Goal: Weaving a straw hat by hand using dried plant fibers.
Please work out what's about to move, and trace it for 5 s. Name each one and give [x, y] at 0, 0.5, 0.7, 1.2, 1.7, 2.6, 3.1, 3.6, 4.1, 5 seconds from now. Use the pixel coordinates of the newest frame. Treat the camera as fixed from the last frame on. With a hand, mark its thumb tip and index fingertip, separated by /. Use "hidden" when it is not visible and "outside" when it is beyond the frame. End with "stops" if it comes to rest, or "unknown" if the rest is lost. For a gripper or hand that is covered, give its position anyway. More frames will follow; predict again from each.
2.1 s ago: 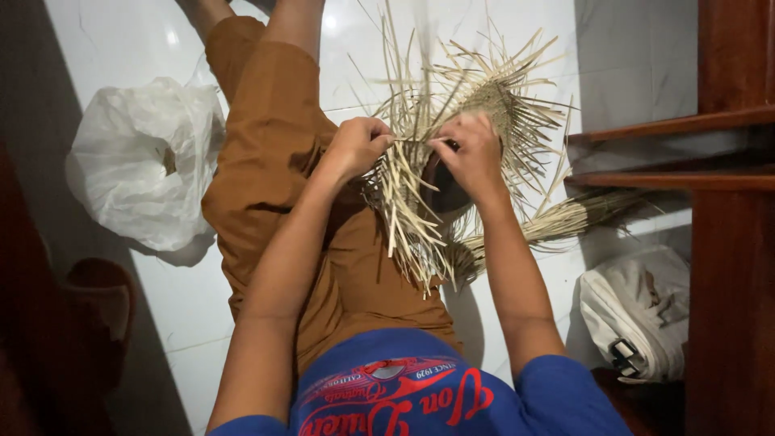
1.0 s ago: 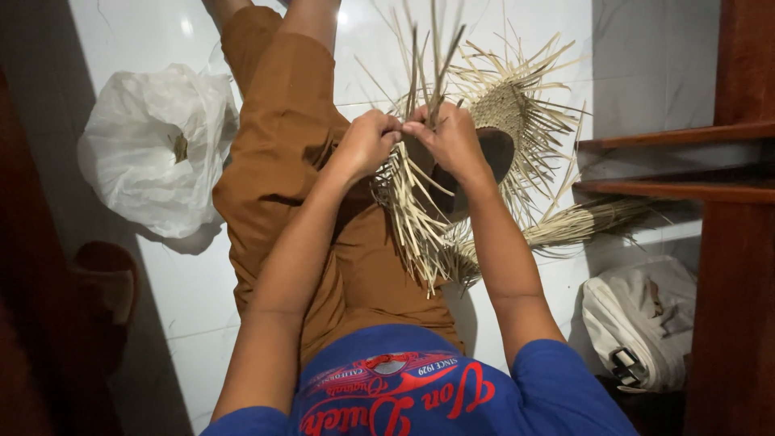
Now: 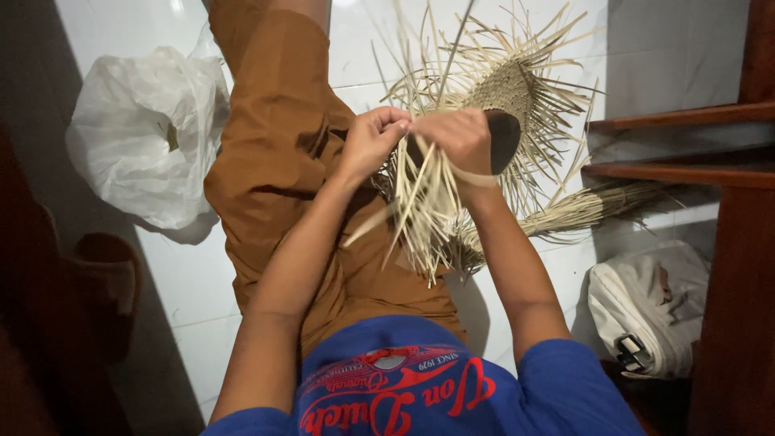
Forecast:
left hand: [405, 125]/[412, 120] [411, 125]/[410, 126] [412, 126]/[412, 128] [412, 132]/[412, 136] [414, 126]/[412, 127] [417, 123]/[413, 129] [423, 127]/[417, 131] [431, 128]/[427, 131] [431, 131]/[427, 132] [441, 133]/[428, 135]
right hand: [411, 135]/[413, 129] [414, 137]/[418, 133] [419, 113]/[421, 109] [430, 90]/[432, 83] [420, 124]/[429, 119] [422, 130]/[429, 124] [430, 115]/[443, 117] [436, 124]/[442, 121] [463, 92]/[465, 107] [446, 105]/[456, 107]

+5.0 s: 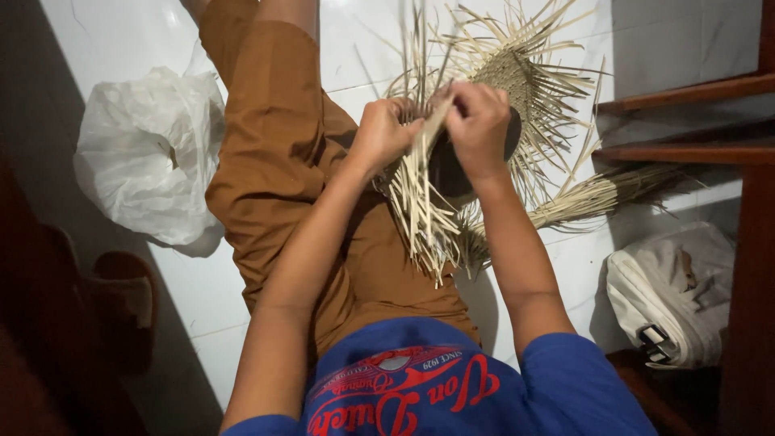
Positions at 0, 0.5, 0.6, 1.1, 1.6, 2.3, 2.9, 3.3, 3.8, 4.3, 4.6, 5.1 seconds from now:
left hand: [430, 126]/[418, 129] [428, 125]/[426, 123] [429, 129]/[430, 123] [430, 117]/[422, 120] [430, 131]/[426, 123] [436, 125]/[431, 124] [431, 129]/[432, 129] [432, 123]/[425, 124] [434, 127]/[436, 126] [436, 120]/[425, 122] [436, 108]/[411, 123] [410, 131]/[419, 119]
right hand: [433, 97]/[444, 98] [436, 118]/[443, 121] [438, 109]/[443, 115] [442, 126]/[447, 136] [445, 100]/[446, 107] [445, 123]/[456, 119] [453, 73]/[456, 89] [478, 92]/[479, 92] [454, 109]/[452, 126] [457, 132]/[456, 127] [408, 149]/[407, 147] [379, 159]/[380, 158]

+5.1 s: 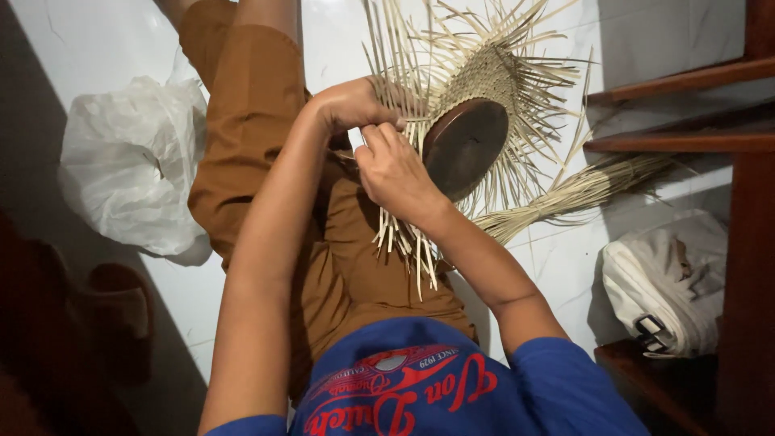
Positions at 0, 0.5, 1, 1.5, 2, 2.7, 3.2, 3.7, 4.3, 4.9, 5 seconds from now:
left hand: [398, 127]/[407, 115] [379, 120]/[376, 119] [379, 121]/[378, 125] [374, 123]/[370, 127] [372, 119]/[375, 120] [367, 117]/[374, 114] [377, 120]/[383, 113] [381, 119]/[384, 115] [387, 117]/[390, 118] [391, 113]/[393, 113] [392, 116]/[395, 112]
right hand: [366, 158]/[367, 157] [355, 172]/[352, 167] [389, 122]/[386, 104] [427, 104]/[425, 104] [398, 124]/[406, 106] [382, 108]/[393, 104] [382, 104]/[394, 109] [388, 103]/[389, 103] [387, 107]/[386, 106] [397, 130]/[402, 127] [397, 120]/[401, 118]

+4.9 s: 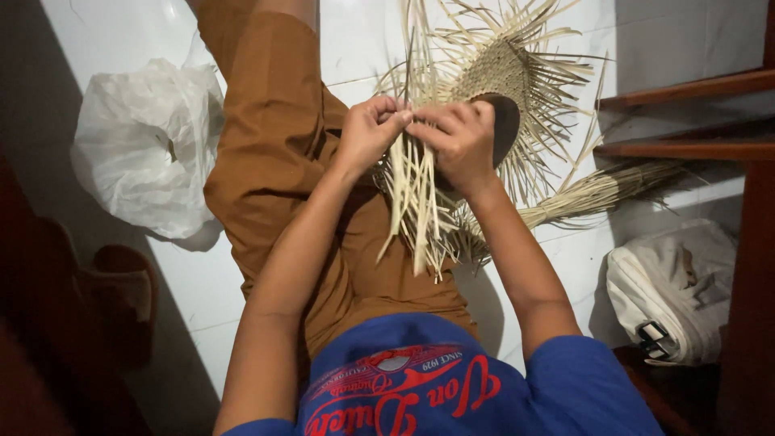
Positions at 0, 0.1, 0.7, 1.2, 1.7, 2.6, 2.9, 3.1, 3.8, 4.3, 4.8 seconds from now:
left hand: [405, 112]/[407, 113] [405, 115]/[409, 112] [411, 112]/[413, 114] [412, 113]/[410, 118] [411, 119]/[424, 111] [427, 118]/[428, 116] [427, 121]/[427, 123] [426, 122]/[427, 125] [425, 120]/[431, 116] [428, 124]/[430, 121] [433, 125]/[431, 110]
right hand: [411, 130]/[416, 127] [411, 120]/[415, 118] [417, 124]/[417, 126] [419, 115]/[423, 122] [426, 93]/[434, 96] [433, 125]/[444, 128] [441, 126]/[444, 121] [457, 112]/[463, 109] [448, 97]/[457, 111] [444, 93]/[459, 114] [449, 97]/[458, 102]

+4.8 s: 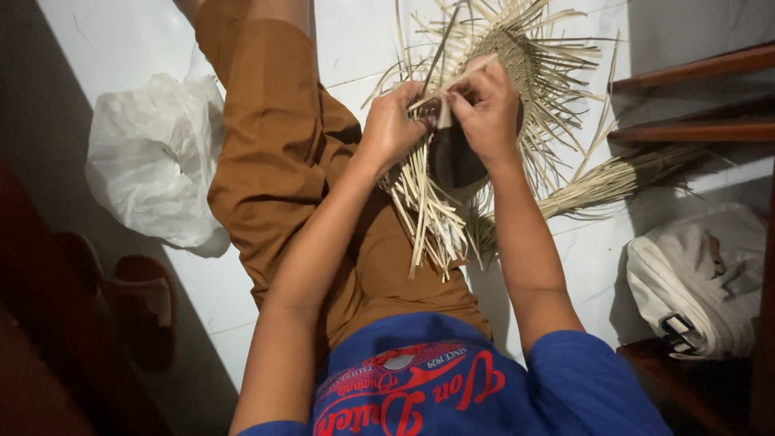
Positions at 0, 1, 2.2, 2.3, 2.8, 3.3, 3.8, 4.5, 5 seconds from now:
left hand: [430, 118]/[428, 102] [433, 126]/[422, 120] [421, 78]/[419, 68] [420, 92]/[406, 70] [399, 110]/[394, 94] [387, 105]/[391, 104] [388, 112]/[387, 115] [389, 104]/[386, 99] [392, 114]/[396, 112]
right hand: [444, 87]/[454, 92] [438, 193]/[431, 176] [385, 139]/[380, 139] [380, 145]/[370, 139] [447, 102]/[464, 72] [435, 115]/[448, 67] [425, 107]/[425, 85] [392, 98]/[400, 100] [393, 96]/[396, 97]

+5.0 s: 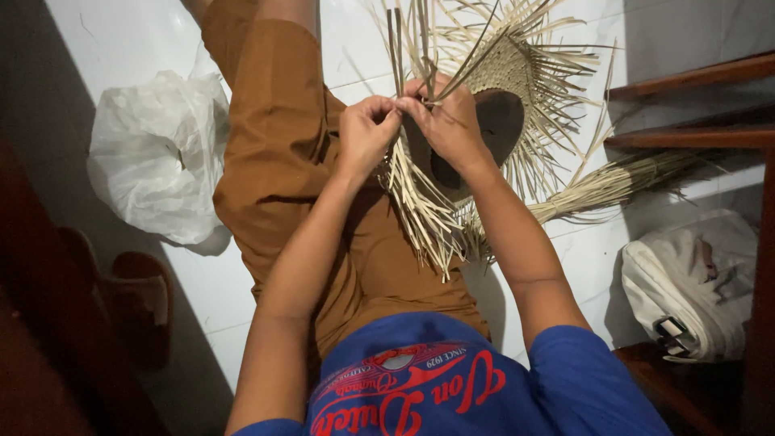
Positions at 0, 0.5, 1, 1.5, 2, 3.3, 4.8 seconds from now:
left hand: [396, 116]/[400, 114] [396, 110]/[404, 103] [397, 113]/[402, 109] [403, 111]/[408, 109] [406, 107]/[413, 105] [414, 110]/[417, 108] [421, 113]/[429, 111]
right hand: [399, 98]/[401, 99] [407, 111]/[407, 108] [397, 101]/[409, 102] [416, 77]/[417, 73] [415, 115]/[415, 111] [425, 102]/[428, 105] [447, 82]/[450, 78]

